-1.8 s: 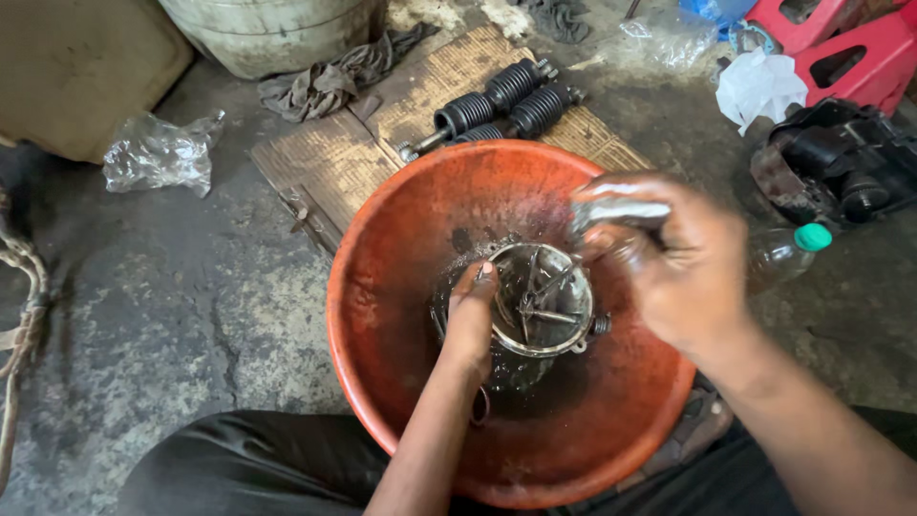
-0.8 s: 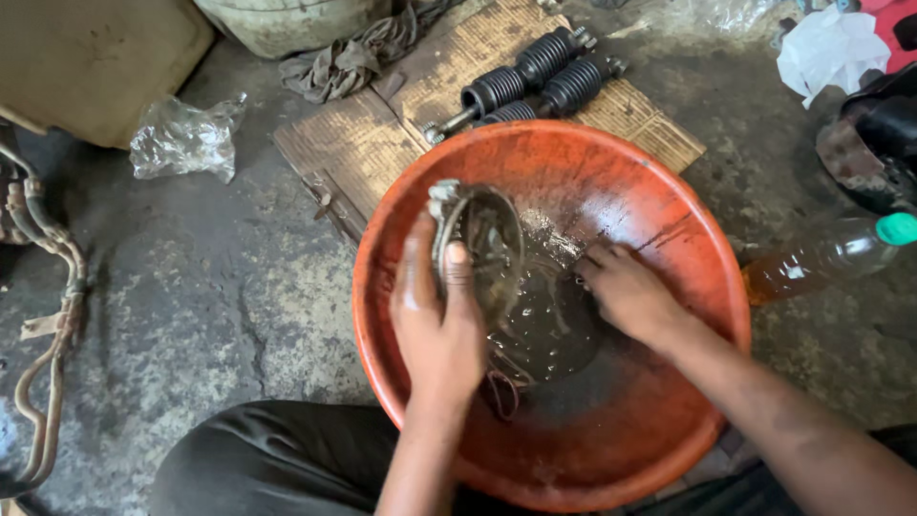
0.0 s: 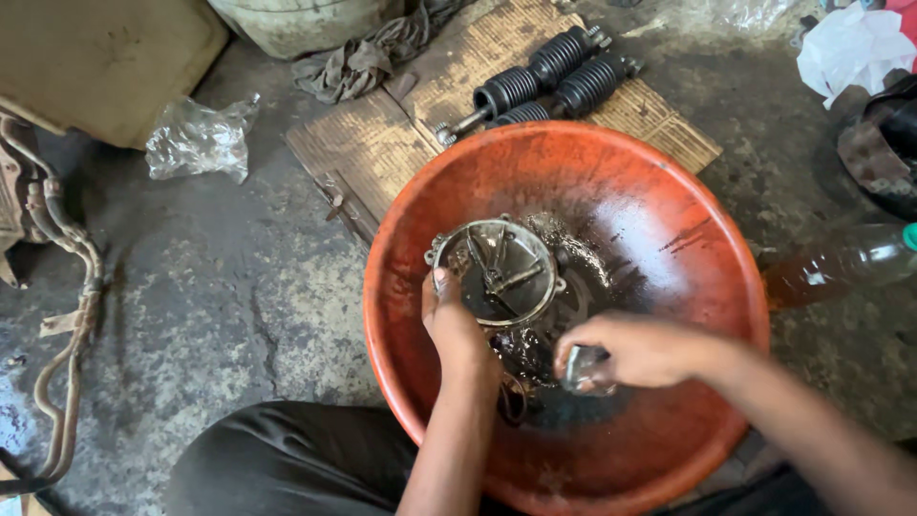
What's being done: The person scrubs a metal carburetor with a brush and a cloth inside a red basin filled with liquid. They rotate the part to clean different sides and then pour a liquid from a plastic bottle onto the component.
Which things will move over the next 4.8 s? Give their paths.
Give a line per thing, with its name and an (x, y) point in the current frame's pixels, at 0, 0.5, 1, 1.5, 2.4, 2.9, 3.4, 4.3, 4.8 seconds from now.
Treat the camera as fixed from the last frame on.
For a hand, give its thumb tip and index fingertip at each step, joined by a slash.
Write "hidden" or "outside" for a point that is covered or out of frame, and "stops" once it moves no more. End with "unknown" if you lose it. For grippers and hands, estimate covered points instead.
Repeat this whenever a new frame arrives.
round metal carburetor housing: (494, 272) (580, 306) (542, 289) (474, 246) (470, 257) (552, 280) (561, 297) (500, 270) (543, 295)
small flat brush: (585, 368) (657, 223) (680, 191) (587, 292) (539, 356) (644, 217) (649, 185) (526, 349) (575, 256)
left hand: (438, 269)/(454, 254) (526, 282)/(545, 279) (483, 278)/(500, 262) (410, 243)/(425, 216) (417, 248)/(433, 231) (495, 257)/(518, 252) (506, 272)/(524, 261) (442, 251)/(466, 235) (508, 251)/(524, 251)
right hand: (585, 388)/(567, 377) (644, 242)/(649, 204) (657, 194)/(662, 174) (605, 303)/(585, 278) (558, 380)/(541, 356) (627, 249)/(650, 214) (624, 208)/(635, 187) (525, 367)/(514, 344) (603, 262)/(564, 239)

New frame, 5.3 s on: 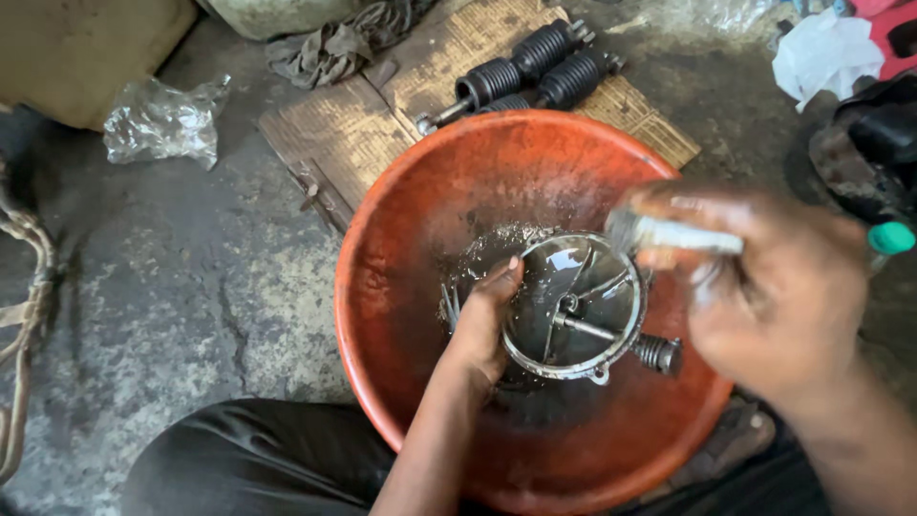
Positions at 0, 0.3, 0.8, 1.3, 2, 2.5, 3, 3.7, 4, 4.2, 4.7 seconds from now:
round metal carburetor housing: (570, 307) (544, 286) (467, 256) (487, 261) (564, 297) (538, 292) (505, 271) (533, 298) (535, 310) (547, 303) (545, 333)
small flat brush: (671, 235) (662, 179) (546, 330) (531, 327) (827, 191) (591, 208) (579, 297) (585, 266) hidden hidden hidden
left hand: (515, 259)/(544, 259) (490, 265)/(513, 264) (419, 232)/(420, 215) (444, 240)/(460, 246) (518, 259)/(537, 267) (491, 257)/(511, 262) (463, 239)/(475, 229) (496, 258)/(499, 259) (506, 262)/(522, 264) (514, 265)/(524, 268) (522, 275)/(533, 267)
right hand: (681, 226)/(668, 202) (667, 179)/(659, 166) (570, 343)/(552, 317) (543, 350)/(519, 331) (782, 218)/(794, 167) (625, 250)/(595, 204) (588, 298)/(575, 290) (589, 280)/(586, 251) (565, 317)/(538, 297) (570, 301)/(540, 273) (549, 328)/(535, 316)

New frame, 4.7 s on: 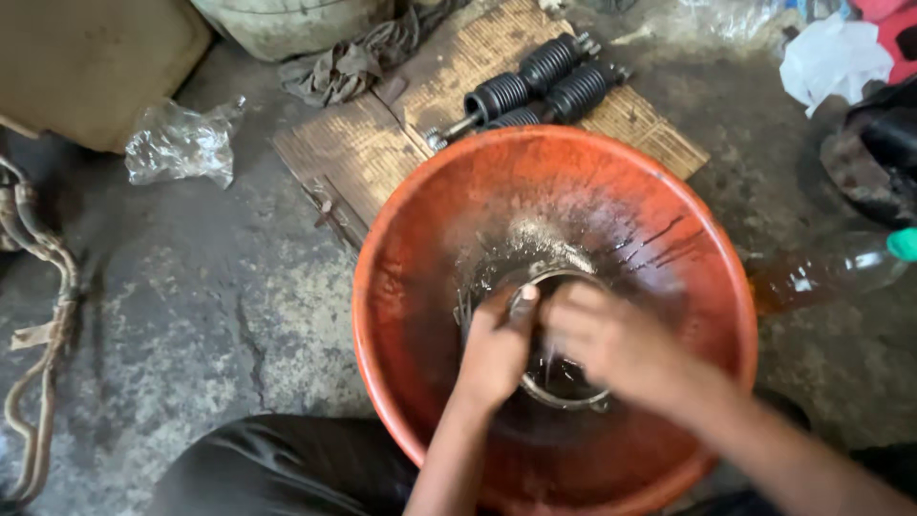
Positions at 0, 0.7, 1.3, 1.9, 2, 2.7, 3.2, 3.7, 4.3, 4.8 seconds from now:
round metal carburetor housing: (559, 344) (556, 332) (546, 305) (588, 296) (584, 300) (531, 309) (533, 309) (537, 300) (535, 302) (534, 314)
small flat brush: hidden hidden (562, 292) (634, 216) (620, 215) (578, 296) (540, 339) (547, 335) (567, 304) (564, 307)
left hand: (535, 286)/(545, 278) (525, 295)/(539, 311) (515, 260)/(525, 257) (553, 322)/(543, 277) (537, 335)/(540, 271) (499, 298)/(493, 286) (502, 299)/(501, 292) (503, 291)/(505, 296) (507, 294)/(508, 295) (500, 305)/(500, 305)
right hand: (563, 339)/(548, 327) (563, 357)/(552, 346) (598, 292)/(581, 287) (640, 218)/(633, 216) (629, 216)/(618, 214) (627, 295)/(608, 291) (600, 348)/(557, 334) (580, 355)/(553, 332) (585, 319)/(567, 307) (575, 310)/(577, 302)

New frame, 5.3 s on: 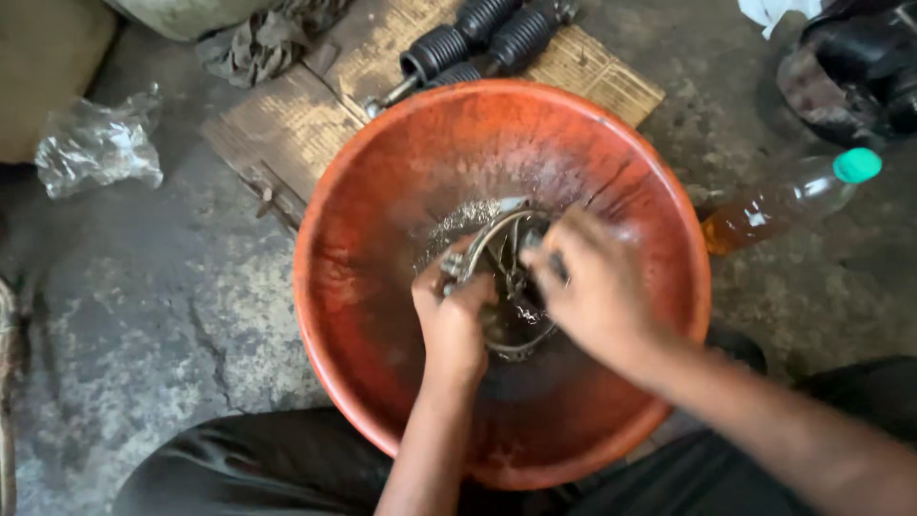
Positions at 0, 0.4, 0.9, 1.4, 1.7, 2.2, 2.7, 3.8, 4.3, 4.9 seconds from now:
round metal carburetor housing: (510, 282) (503, 293) (516, 288) (520, 288) (520, 290) (515, 289) (514, 299) (513, 283) (527, 285) (522, 299)
small flat brush: (539, 251) (532, 270) (544, 254) (544, 242) (547, 241) (544, 248) (519, 258) (495, 318) (474, 282) (510, 248)
left hand: (479, 288)/(488, 250) (476, 304)/(480, 257) (487, 291)/(484, 277) (490, 284)/(494, 275) (489, 296)/(492, 245) (484, 297)/(488, 247) (497, 300)/(500, 259) (430, 258)/(470, 250) (445, 265)/(483, 251) (459, 266)/(498, 257)
right hand: (533, 254)/(558, 254) (522, 268)/(548, 267) (534, 256)/(558, 261) (535, 256)/(556, 263) (538, 250)/(558, 253) (539, 250)/(566, 256) (515, 277)/(529, 244) (515, 340)/(508, 313) (490, 289)/(515, 281) (533, 281)/(528, 268)

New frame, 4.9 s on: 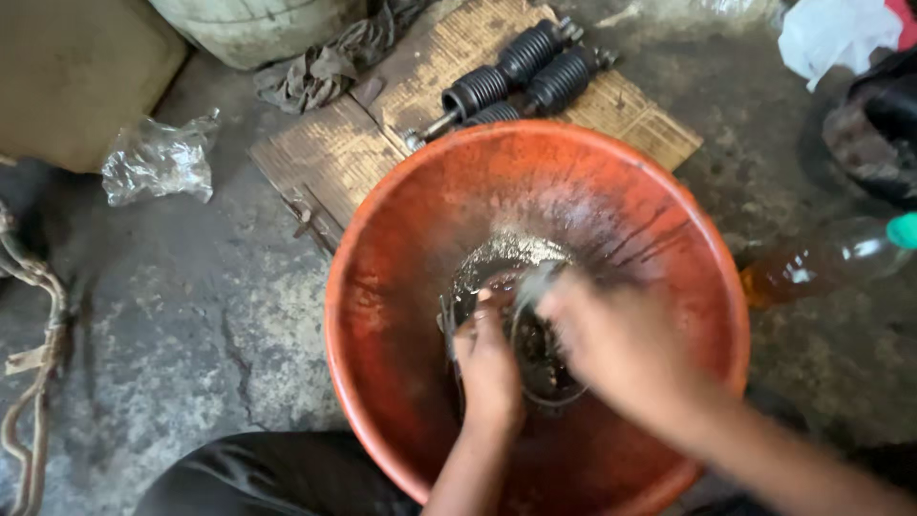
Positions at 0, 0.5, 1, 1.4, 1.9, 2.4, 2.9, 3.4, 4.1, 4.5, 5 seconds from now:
round metal carburetor housing: (545, 335) (560, 329) (558, 312) (557, 306) (551, 308) (532, 287) (529, 238) (544, 239) (518, 243) (514, 227) (527, 227)
small flat brush: (536, 284) (510, 320) (499, 317) (587, 262) (631, 238) (521, 362) (545, 309) (614, 233) (564, 304) (650, 218) (560, 328)
left hand: (483, 297)/(523, 291) (479, 297)/(523, 293) (468, 293)/(506, 285) (458, 281)/(503, 269) (478, 282)/(490, 278) (457, 283)/(477, 278) (491, 286)/(479, 260) (524, 307)/(494, 265) (508, 313)/(471, 270) (499, 300)/(459, 257) (489, 303)/(454, 229)
right hand: (558, 319)/(553, 305) (539, 336)/(549, 324) (528, 339)/(534, 338) (614, 293)/(630, 284) (666, 262)/(660, 231) (580, 359)/(530, 337) (602, 321)/(560, 296) (613, 268)/(608, 252) (577, 292)/(578, 267) (653, 234)/(657, 221) (577, 346)/(563, 321)

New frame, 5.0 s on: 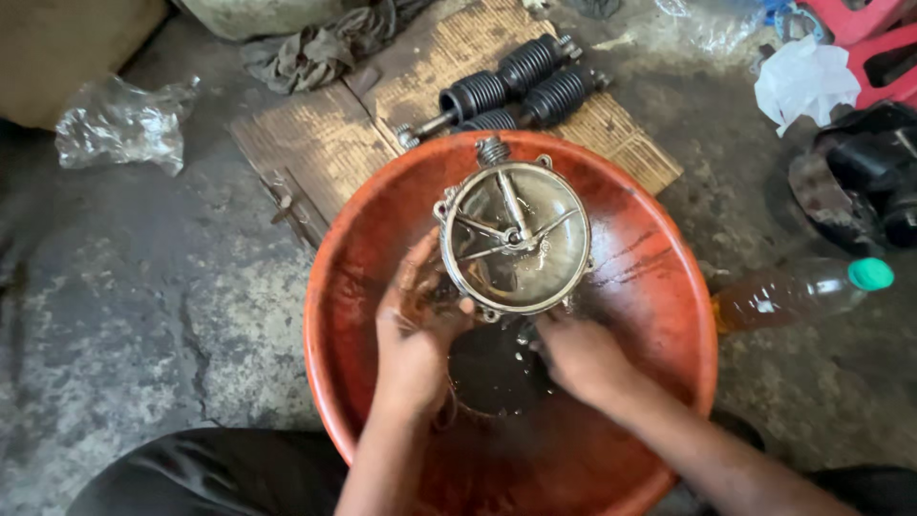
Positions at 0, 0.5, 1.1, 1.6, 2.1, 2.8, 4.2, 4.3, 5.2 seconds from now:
round metal carburetor housing: (516, 236) (518, 263) (527, 295) (536, 295) (513, 267) (554, 290) (525, 261) (516, 257) (518, 271)
small flat brush: (530, 338) (522, 380) (610, 288) (628, 231) (590, 292) (581, 280) (609, 263) (653, 242) (512, 327)
left hand: (471, 309)/(442, 231) (476, 318)/(452, 248) (470, 338)/(458, 266) (470, 346)/(461, 267) (455, 330)/(442, 261) (500, 351)/(482, 276) (471, 335)/(441, 260) (464, 329)/(430, 258) (473, 331)/(448, 280)
right hand: (545, 357)/(533, 332) (553, 397)/(522, 364) (607, 305)/(590, 283) (622, 247)/(622, 221) (618, 302)/(577, 279) (601, 302)/(581, 272) (622, 281)/(610, 268) (643, 250)/(638, 235) (516, 353)/(521, 335)

